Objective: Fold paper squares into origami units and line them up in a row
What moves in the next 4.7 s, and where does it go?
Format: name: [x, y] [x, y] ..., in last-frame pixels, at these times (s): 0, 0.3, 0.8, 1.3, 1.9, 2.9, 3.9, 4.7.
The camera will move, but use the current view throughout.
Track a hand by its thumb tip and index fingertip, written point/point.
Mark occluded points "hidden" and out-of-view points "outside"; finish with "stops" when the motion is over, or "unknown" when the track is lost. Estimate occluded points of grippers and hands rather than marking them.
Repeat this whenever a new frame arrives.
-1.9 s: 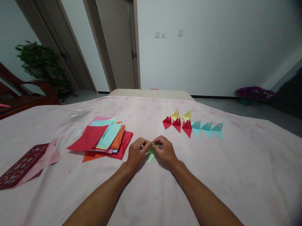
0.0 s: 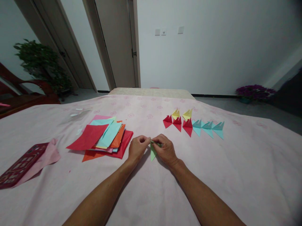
right hand: [154, 143]/[153, 144] [154, 142]/[153, 143] [155, 141]/[153, 142] [154, 140]/[153, 142] [154, 141]/[153, 142] [156, 139]/[156, 140] [156, 139]/[157, 141] [157, 144]/[156, 138]

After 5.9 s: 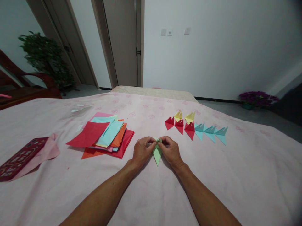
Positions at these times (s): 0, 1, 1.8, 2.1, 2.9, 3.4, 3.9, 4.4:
light green origami unit: [157, 153] [157, 152] [159, 146] [171, 148] [214, 111] [203, 119] stops
left hand: [156, 143]/[156, 144] [155, 148]/[155, 143] [148, 139]/[149, 135] [150, 143]/[152, 141] [150, 143]/[153, 144] stops
right hand: [159, 142]/[158, 142] [160, 150]/[157, 142] [162, 143]/[161, 142] [172, 147]/[171, 145] [212, 110]/[213, 109] [202, 116]/[203, 114] [200, 119]/[201, 117] [206, 110]/[207, 108]

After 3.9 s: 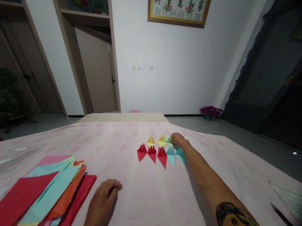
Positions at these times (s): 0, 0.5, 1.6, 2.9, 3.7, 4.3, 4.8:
left hand: [115, 189]/[119, 189] [114, 189]/[119, 188] [116, 190]/[120, 189] [114, 193]/[120, 189] [59, 186]/[67, 174] [37, 192]/[42, 179] [67, 198]/[68, 190]
right hand: [170, 140]/[170, 137] [172, 131]/[172, 129] [138, 214]/[136, 194] [142, 208]/[137, 196] [140, 204]/[137, 192] stops

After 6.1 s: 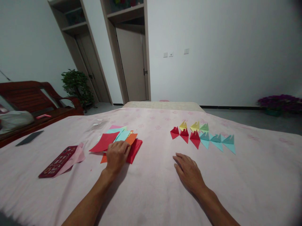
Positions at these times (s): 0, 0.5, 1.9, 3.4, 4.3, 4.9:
orange paper square: [130, 141] [161, 160] [157, 157] [163, 164] [163, 157] [163, 157]
left hand: [129, 146]/[129, 148] [162, 162]/[162, 155] [161, 181]/[163, 170] [153, 168]/[157, 167] [152, 161]/[151, 159] [177, 167]/[176, 156]
right hand: [177, 164]/[173, 158] [171, 167]/[167, 157] [179, 168]/[170, 161] [184, 175]/[171, 167] [177, 161]/[179, 161] [180, 158]/[180, 155]

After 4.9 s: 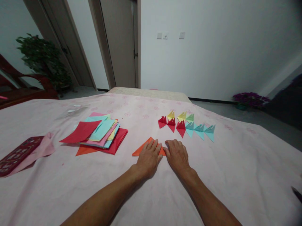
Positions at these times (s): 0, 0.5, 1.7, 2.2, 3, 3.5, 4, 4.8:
orange paper square: [149, 148] [148, 147] [155, 146] [153, 152] [154, 154] [152, 145] [151, 145] [154, 146]
left hand: [163, 155]/[162, 145] [159, 162]/[161, 145] [147, 149]/[151, 144] [145, 150]/[146, 146] [140, 154]/[146, 150] [142, 153]/[142, 153] [138, 149]/[140, 142] [153, 146]/[155, 137]
right hand: [166, 147]/[166, 144] [155, 156]/[155, 142] [168, 155]/[164, 154] [168, 153]/[162, 151] [168, 157]/[161, 155] [166, 148]/[165, 151] [165, 143]/[170, 147] [154, 156]/[154, 142]

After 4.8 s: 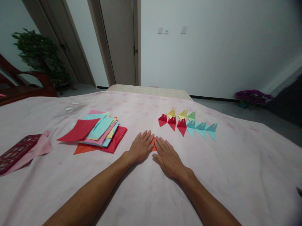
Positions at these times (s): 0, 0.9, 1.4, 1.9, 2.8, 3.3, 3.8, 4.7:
left hand: [153, 145]/[155, 136] [149, 145]/[148, 147] [143, 140]/[141, 133] [145, 150]/[150, 142] [141, 148]/[146, 148] [145, 144]/[143, 146] [143, 142]/[144, 133] [150, 153]/[152, 141]
right hand: [154, 155]/[154, 141] [166, 148]/[166, 147] [168, 142]/[172, 129] [169, 147]/[165, 140] [167, 154]/[160, 152] [166, 147]/[171, 153] [169, 147]/[170, 151] [158, 156]/[161, 142]

